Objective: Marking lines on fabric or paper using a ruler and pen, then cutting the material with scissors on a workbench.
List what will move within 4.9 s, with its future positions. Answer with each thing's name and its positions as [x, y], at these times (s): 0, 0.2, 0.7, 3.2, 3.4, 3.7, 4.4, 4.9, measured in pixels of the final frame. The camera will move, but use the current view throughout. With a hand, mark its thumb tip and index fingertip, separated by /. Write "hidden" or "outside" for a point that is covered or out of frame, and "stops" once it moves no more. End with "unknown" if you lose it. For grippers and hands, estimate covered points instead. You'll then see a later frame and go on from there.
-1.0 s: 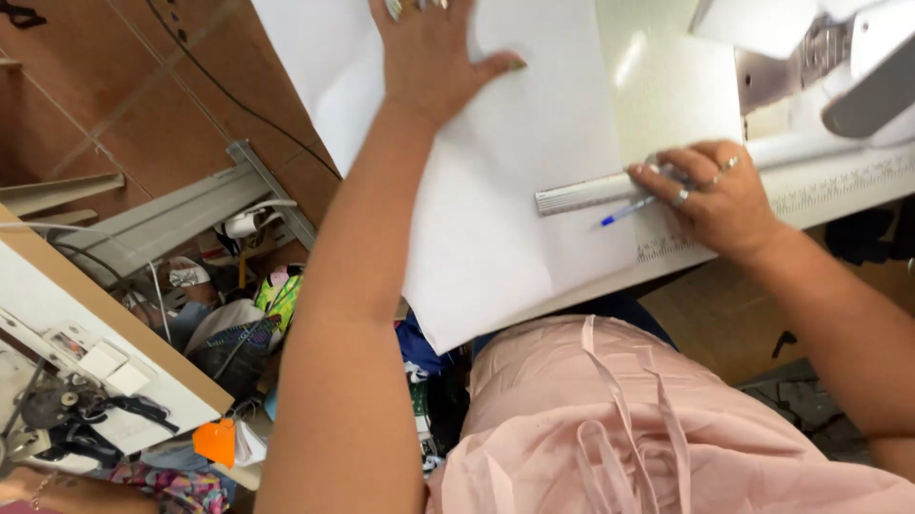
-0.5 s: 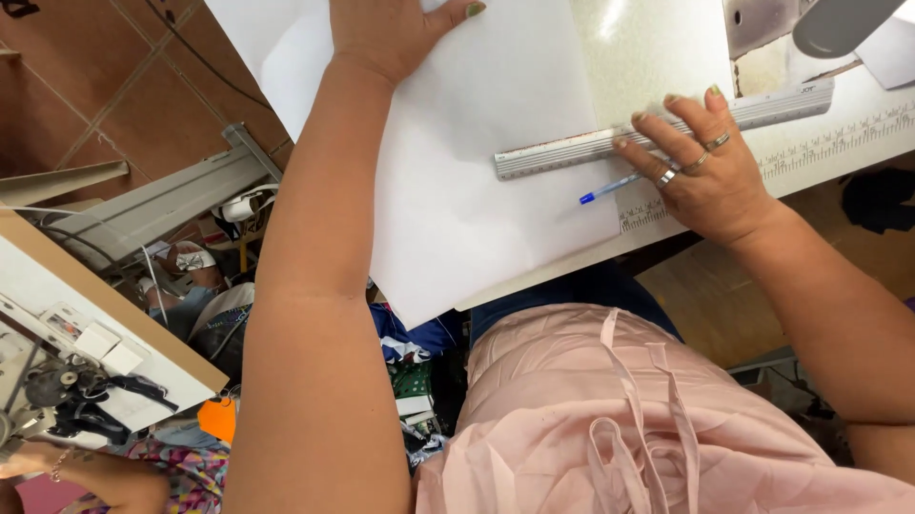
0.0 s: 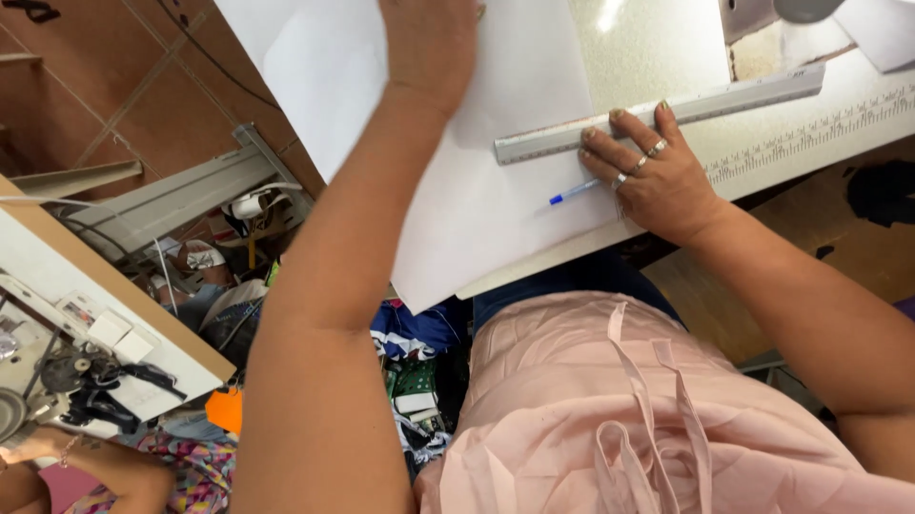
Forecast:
long silver ruler: [659, 116] [658, 118] [682, 122] [661, 123] [663, 122] [667, 121] [737, 114] [530, 16]
blue-capped ballpoint pen: [596, 183] [596, 184] [620, 193] [559, 204] [593, 198] [680, 160] [771, 152] [568, 64]
large white paper sheet: [424, 74] [426, 78] [439, 101] [424, 92] stops
right hand: [613, 173]/[580, 157] [613, 172]/[581, 161] [634, 177]/[607, 165] [540, 189]/[526, 187] [555, 186]/[543, 183] [669, 136]/[647, 119] [749, 126]/[748, 115] [564, 54]/outside

